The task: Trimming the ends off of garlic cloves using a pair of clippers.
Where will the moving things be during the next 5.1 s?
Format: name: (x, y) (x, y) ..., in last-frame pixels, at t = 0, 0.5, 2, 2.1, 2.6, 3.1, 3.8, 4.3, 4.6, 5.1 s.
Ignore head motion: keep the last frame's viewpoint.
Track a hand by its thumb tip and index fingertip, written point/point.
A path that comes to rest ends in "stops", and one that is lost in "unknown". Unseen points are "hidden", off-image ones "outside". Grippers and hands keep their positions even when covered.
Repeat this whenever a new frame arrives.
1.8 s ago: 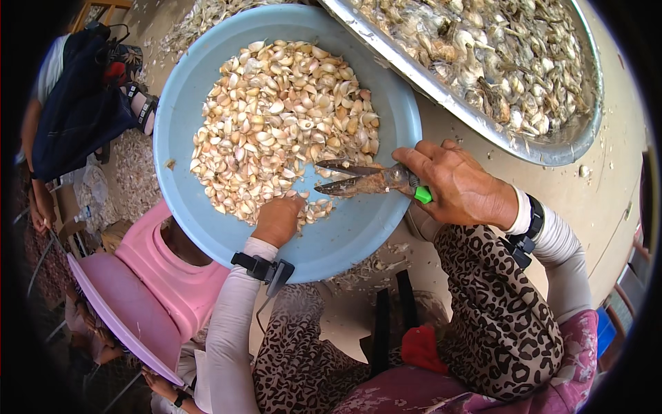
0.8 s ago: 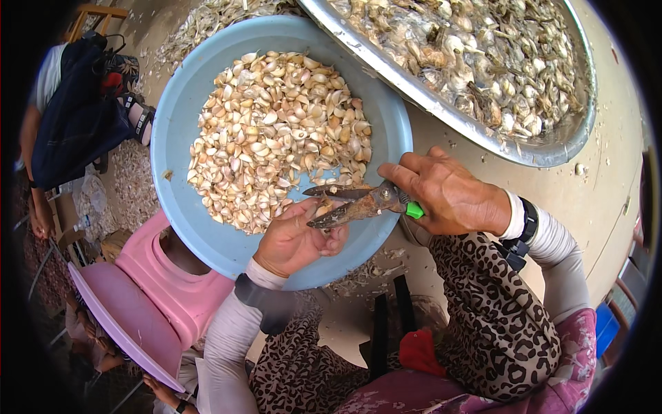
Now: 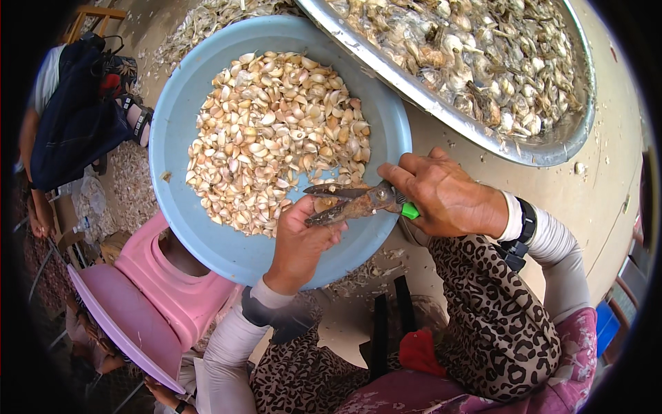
green-handled metal clippers: (380, 198) (380, 199) (391, 185) (388, 190) (388, 194) (385, 193) (385, 200) (386, 199) (385, 195) (399, 193)
small handful of garlic cloves: (324, 207) (329, 208) hidden hidden (285, 213) (322, 207) (331, 207) (334, 220) (335, 216) (192, 277)
left hand: (341, 220)/(340, 202) (343, 222)/(346, 208) (282, 215)/(282, 206) (282, 218)/(283, 207) (295, 216)/(291, 208) (335, 223)/(331, 198) (344, 221)/(340, 204) (341, 232)/(345, 211) (338, 230)/(340, 202) (188, 276)/(186, 257)
right hand: (411, 206)/(394, 178) (413, 206)/(397, 180) (423, 195)/(397, 153) (422, 200)/(395, 159) (419, 201)/(396, 163) (417, 201)/(393, 161) (420, 208)/(404, 183) (414, 223)/(390, 196) (412, 208)/(395, 175) (422, 209)/(403, 176)

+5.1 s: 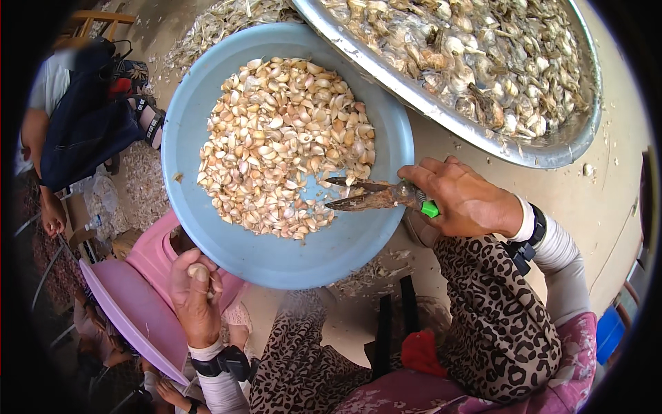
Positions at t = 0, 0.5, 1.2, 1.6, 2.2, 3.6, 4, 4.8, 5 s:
green-handled metal clippers: (399, 195) (395, 188) (395, 215) (392, 224) (394, 226) (408, 199) stops
small garlic clove: hidden hidden (350, 212) (349, 225) (346, 233) hidden hidden hidden hidden
left hand: (196, 273)/(195, 255) (110, 354)/(100, 351) (330, 196)/(339, 192) (357, 233)/(361, 222) (356, 240)/(356, 238) (311, 220)/(314, 211) (309, 212)/(313, 208) (299, 212)/(303, 206) (302, 210)/(303, 206)
right hand: (423, 211)/(404, 178) (422, 202)/(403, 169) (432, 216)/(405, 188) (427, 223)/(402, 198) (432, 226)/(407, 203) (435, 208)/(413, 169) (433, 207)/(418, 173) (432, 204)/(416, 170) (430, 205)/(413, 169)

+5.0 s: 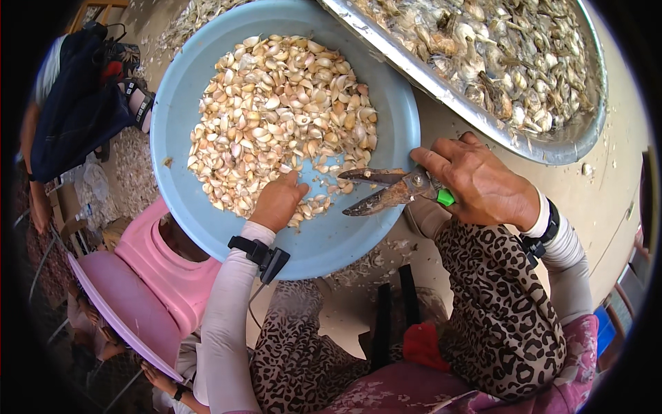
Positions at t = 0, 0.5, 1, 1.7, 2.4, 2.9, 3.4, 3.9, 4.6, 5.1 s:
green-handled metal clippers: (414, 184) (415, 184) (404, 185) (377, 191) (384, 200) (387, 180) (386, 184) (396, 180) (391, 180) (386, 182)
few pale garlic cloves: hidden hidden (285, 205) (327, 201) (332, 210) (303, 210) hidden hidden (314, 188) (338, 191)
left hand: (300, 194)/(301, 190) (292, 197)/(292, 196) (286, 206)/(287, 197) (323, 213)/(325, 192) (331, 219)/(333, 204) (303, 199)/(303, 199) (290, 180)/(289, 169) (289, 189)/(290, 179) (301, 180)/(310, 167) (328, 195)/(341, 172)
right hand: (438, 195)/(422, 156) (440, 193)/(425, 157) (436, 194)/(416, 159) (416, 201)/(385, 157) (421, 206)/(408, 184) (419, 195)/(404, 170) (424, 195)/(402, 162) (427, 193)/(411, 165) (422, 191)/(402, 154) (420, 192)/(395, 148)

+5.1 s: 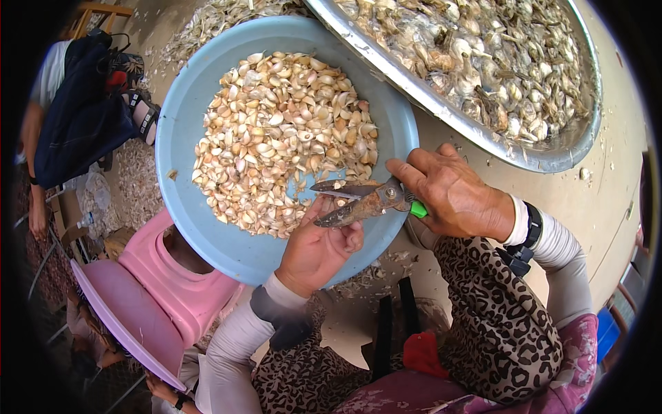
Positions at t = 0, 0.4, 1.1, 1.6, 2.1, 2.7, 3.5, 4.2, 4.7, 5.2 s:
green-handled metal clippers: (387, 197) (389, 197) (386, 206) (390, 191) (391, 196) (399, 194) stops
few pale garlic cloves: (340, 206) (345, 204) (338, 216) (289, 195) hidden hidden hidden hidden hidden (307, 217)
left hand: (331, 210)/(343, 187) (338, 213)/(341, 201) (335, 225)/(341, 215) (290, 193)/(292, 199) (304, 214)/(307, 214) (297, 219)/(300, 216) (309, 223)/(308, 216) (308, 233)/(312, 227) (311, 223)/(311, 215) (307, 206)/(317, 199)
right hand: (420, 205)/(395, 163) (420, 209)/(396, 165) (419, 219)/(406, 197) (421, 207)/(400, 173) (425, 207)/(405, 176) (426, 205)/(409, 174) (427, 204)/(408, 173) (430, 205)/(412, 174) stops

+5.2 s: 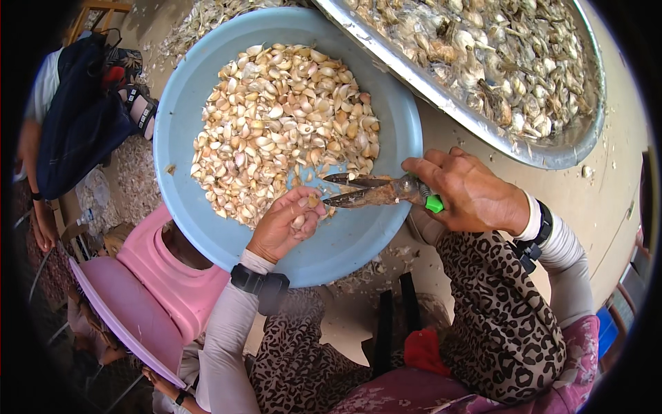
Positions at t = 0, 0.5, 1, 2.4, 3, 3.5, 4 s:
green-handled metal clippers: (401, 189) (395, 195) (395, 199) (393, 201) (390, 205) (389, 195) (395, 196)
few pale garlic cloves: (305, 212) (322, 226) (341, 208) (313, 218) (336, 217) (321, 215) hidden
left hand: (305, 201)/(315, 193) (323, 220)/(335, 194) (341, 230)/(339, 187) (311, 225)/(312, 194) (337, 220)/(341, 191) (316, 221)/(323, 195) (292, 218)/(291, 212)
right hand: (433, 202)/(411, 167) (432, 202)/(409, 169) (432, 205)/(406, 172) (428, 207)/(407, 177) (427, 209)/(405, 182) (425, 209)/(404, 177) (429, 205)/(405, 172)

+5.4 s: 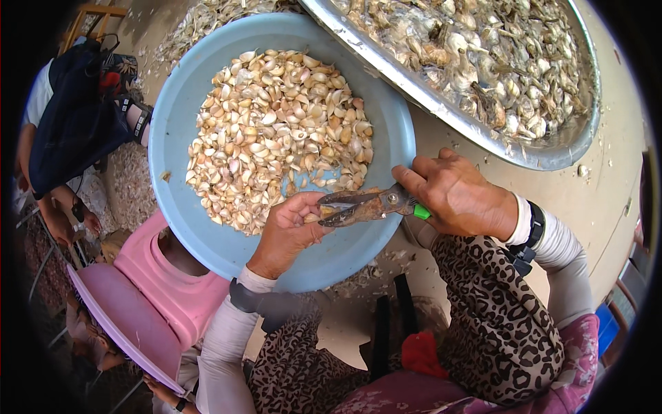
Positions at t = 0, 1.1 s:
few pale garlic cloves: (314, 217) (328, 222)
left hand: (328, 228)/(323, 203) (342, 229)/(336, 211)
right hand: (428, 207)/(405, 174) (428, 211)/(413, 189)

